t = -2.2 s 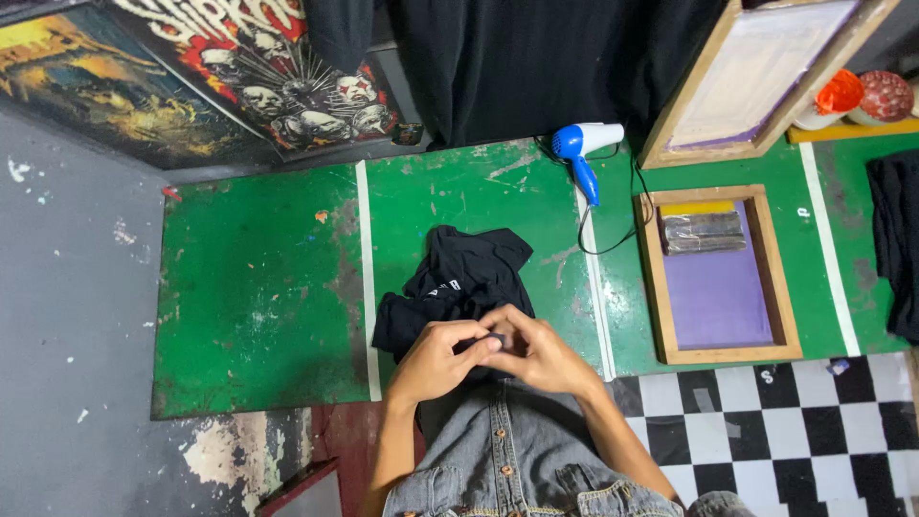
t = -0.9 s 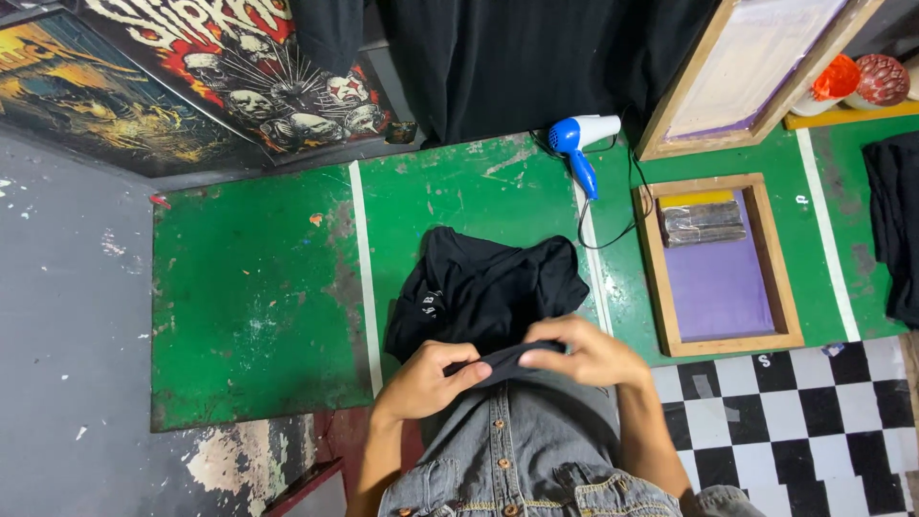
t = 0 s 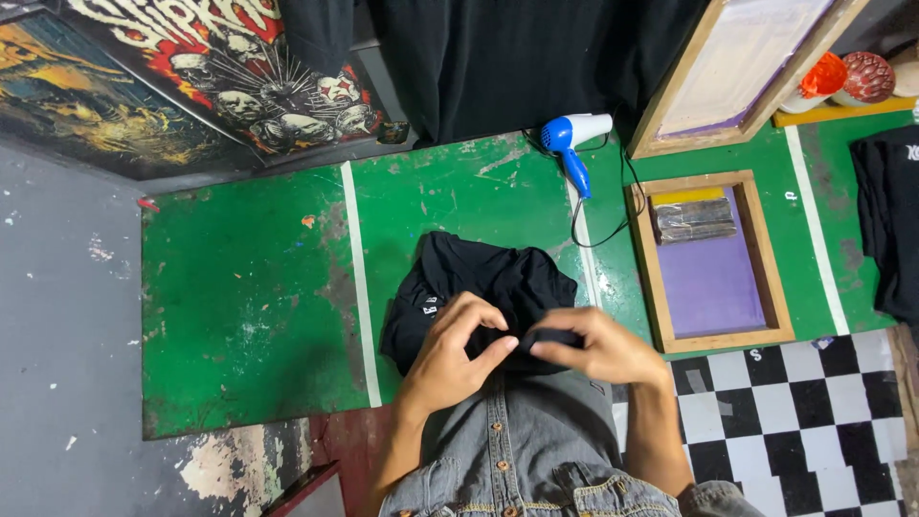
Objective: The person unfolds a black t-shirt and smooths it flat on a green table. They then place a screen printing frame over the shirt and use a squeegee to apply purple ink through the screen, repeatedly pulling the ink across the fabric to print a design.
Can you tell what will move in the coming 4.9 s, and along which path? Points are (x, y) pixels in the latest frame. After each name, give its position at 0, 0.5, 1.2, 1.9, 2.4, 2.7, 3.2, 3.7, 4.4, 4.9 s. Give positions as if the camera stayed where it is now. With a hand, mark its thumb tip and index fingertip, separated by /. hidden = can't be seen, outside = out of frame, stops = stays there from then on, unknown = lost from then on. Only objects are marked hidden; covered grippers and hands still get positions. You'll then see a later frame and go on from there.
black t-shirt with arched white lettering: (482, 290) (543, 303) (490, 241) (457, 255) (446, 248) (445, 249) (446, 255) stops
left hand: (512, 337)/(500, 331) (502, 318)/(506, 304) (426, 331)/(410, 297) (516, 297)/(521, 297) (496, 305)/(491, 293) (494, 302)/(496, 296) (515, 320)/(509, 320) (500, 315)/(508, 319) (509, 327)/(512, 330) (505, 323)/(508, 326)
right hand: (533, 352)/(526, 345) (732, 296)/(785, 268) (729, 254)/(744, 246) (547, 285)/(539, 273) (514, 306)/(509, 282) (517, 303)/(512, 295) (515, 308)/(510, 303) (512, 319)/(510, 307) (518, 328)/(518, 325) (557, 293)/(556, 298)

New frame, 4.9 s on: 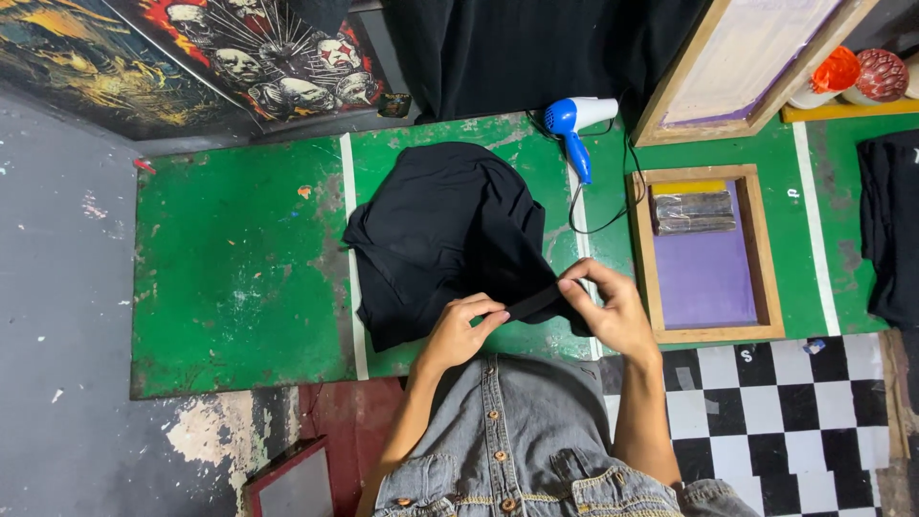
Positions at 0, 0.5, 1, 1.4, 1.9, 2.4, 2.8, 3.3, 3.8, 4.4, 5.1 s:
black t-shirt with arched white lettering: (451, 244) (447, 245) (455, 241) (462, 241) (463, 244) (468, 243) (466, 238) (470, 246) (460, 246) (468, 247) (471, 247)
left hand: (506, 313)/(508, 316) (515, 310)/(518, 316) (495, 309)/(500, 314) (510, 321)/(517, 329) (502, 322)/(508, 324) (500, 317)/(502, 324) (505, 312)/(507, 320) (494, 322)/(496, 330) (485, 323)/(488, 312) (485, 321)/(498, 312) (509, 327)/(513, 317)
right hand: (561, 285)/(560, 290) (522, 319)/(528, 318) (559, 299)/(557, 291) (510, 333)/(506, 315) (525, 315)/(529, 314) (518, 317)/(516, 307) (521, 309)/(520, 311) (536, 307)/(536, 303) (513, 307)/(514, 309) (502, 312)/(495, 308) (509, 312)/(507, 310)

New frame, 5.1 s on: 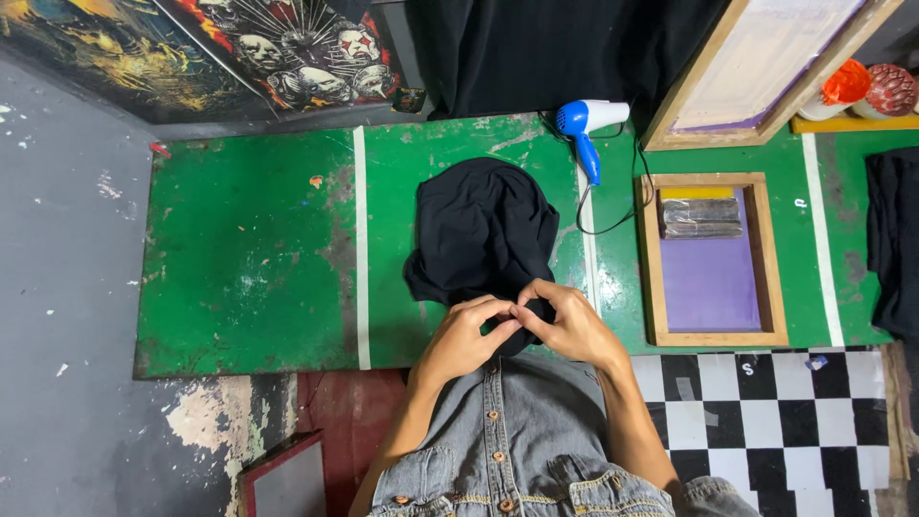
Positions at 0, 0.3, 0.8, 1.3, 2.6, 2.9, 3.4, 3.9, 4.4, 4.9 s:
left hand: (517, 322)/(521, 313) (520, 323)/(526, 318) (504, 313)/(512, 313) (509, 307)/(510, 271) (494, 283)/(512, 271) (530, 299)/(541, 274) (526, 320)/(550, 294) (500, 304)/(513, 291) (515, 328)/(513, 326) (482, 354)/(505, 322)
right hand: (517, 308)/(515, 306) (524, 313)/(529, 306) (537, 325)/(544, 308) (525, 309)/(526, 314) (614, 266)/(611, 263) (579, 269)/(599, 252) (562, 271)/(564, 255) (577, 272)/(575, 260) (523, 346)/(544, 350) (551, 235)/(565, 264)

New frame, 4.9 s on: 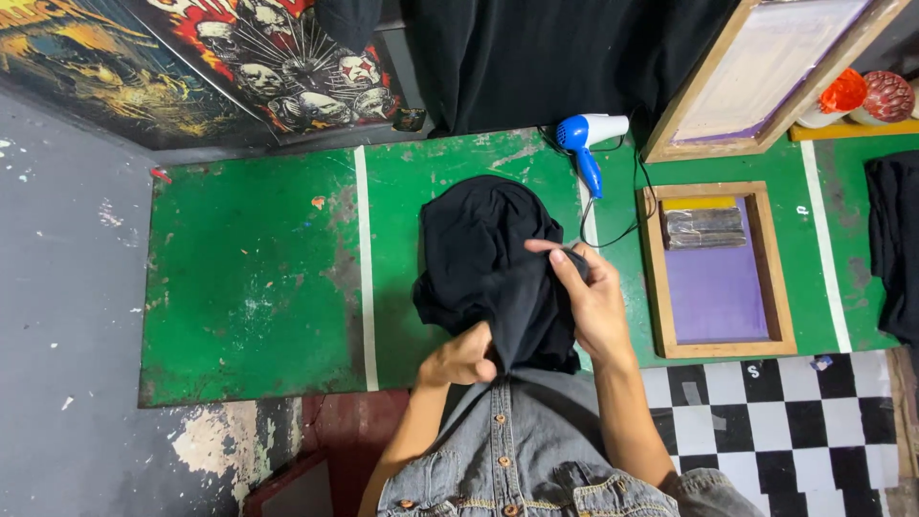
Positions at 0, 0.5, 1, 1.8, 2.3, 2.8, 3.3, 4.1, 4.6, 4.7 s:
black t-shirt with arched white lettering: (494, 270) (500, 268) (493, 270) (489, 260) (489, 260) (504, 275) (512, 273) stops
left hand: (488, 371)/(509, 337) (533, 306)/(537, 305) (467, 271)/(486, 267) (532, 312)/(526, 286) (535, 317)/(524, 299) (494, 325)/(491, 299) (495, 323)/(494, 316) (488, 297)/(489, 279) (487, 323)/(481, 272) (488, 333)/(495, 277)
right hand: (551, 250)/(566, 279) (560, 280)/(553, 256) (548, 287)/(538, 288) (533, 286)/(535, 288) (528, 294)/(540, 315) (597, 269)/(592, 272) (582, 278)/(590, 250) (610, 254)/(605, 247) (605, 285)/(586, 273) (607, 284)/(582, 274)

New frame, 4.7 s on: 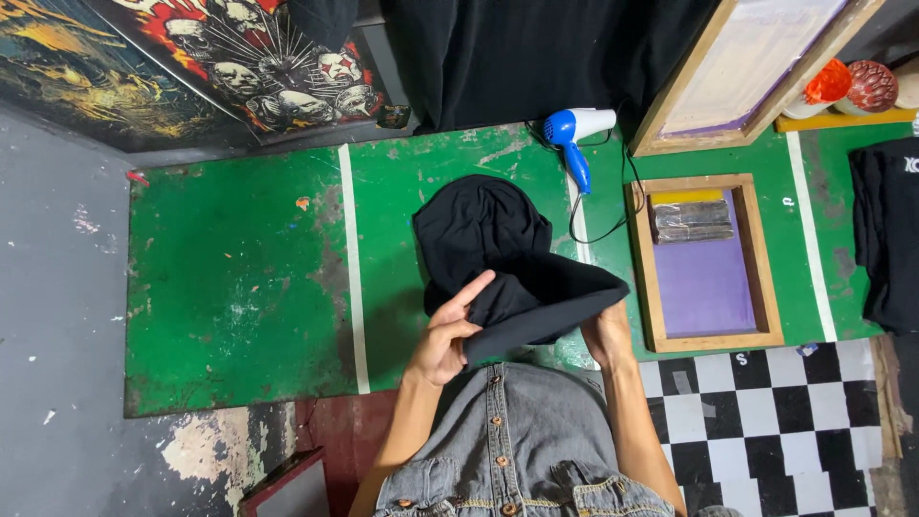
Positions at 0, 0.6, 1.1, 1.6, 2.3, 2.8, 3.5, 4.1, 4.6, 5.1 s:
black t-shirt with arched white lettering: (510, 270) (513, 287) (504, 282) (499, 270) (502, 280) (496, 268) (502, 290) (508, 344) (457, 336) (428, 331)
left hand: (481, 330)/(487, 273) (487, 335)/(477, 266) (501, 328)/(489, 275) (526, 345)/(517, 282) (476, 338)/(462, 279) (445, 317)/(438, 305) (425, 311)/(425, 304) (449, 335)/(434, 328) (379, 317)/(377, 310) (335, 290)/(333, 279)
right hand: (600, 278)/(574, 268) (583, 317)/(555, 319) (575, 327)/(556, 312) (502, 308)/(518, 320) (555, 294)/(554, 298) (572, 264)/(576, 254) (507, 275)/(545, 252) (491, 307)/(501, 279) (520, 298)/(533, 315) (528, 336)/(545, 344)

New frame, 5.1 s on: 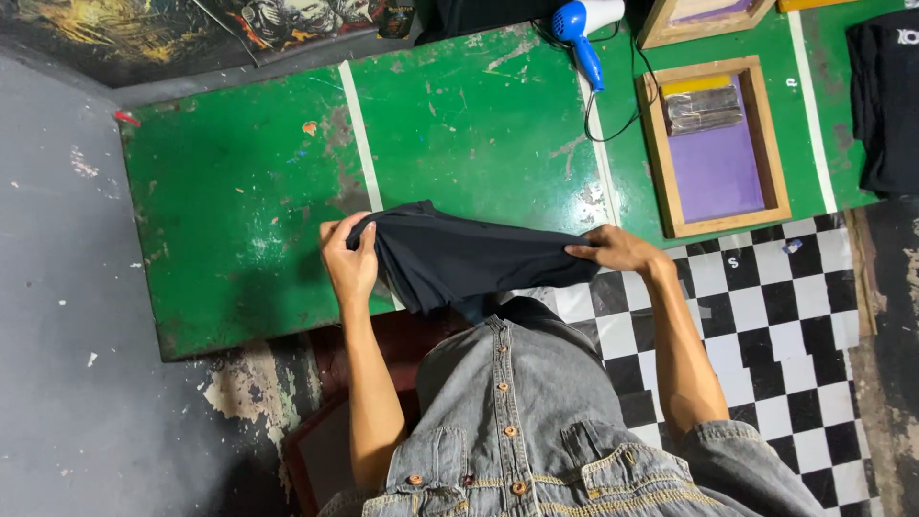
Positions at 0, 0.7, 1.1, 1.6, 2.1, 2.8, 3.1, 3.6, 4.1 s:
black t-shirt with arched white lettering: (471, 258) (490, 280) (461, 267) (467, 286) (497, 282) (512, 192) (502, 148) (500, 183) (496, 184)
left hand: (371, 226)/(368, 214) (477, 261)/(473, 234) (408, 236)/(414, 243) (357, 302)/(330, 273) (331, 317)/(346, 286) (320, 148)/(291, 116) (445, 160)/(410, 121) (453, 253)/(421, 231) (460, 225)/(435, 200)
right hand: (571, 255)/(584, 261) (493, 224)/(488, 194) (501, 286)/(502, 272) (600, 255)/(600, 254) (680, 250)/(685, 237) (707, 104)/(742, 93) (570, 139)/(602, 99) (554, 259)/(586, 221) (526, 182)/(537, 171)

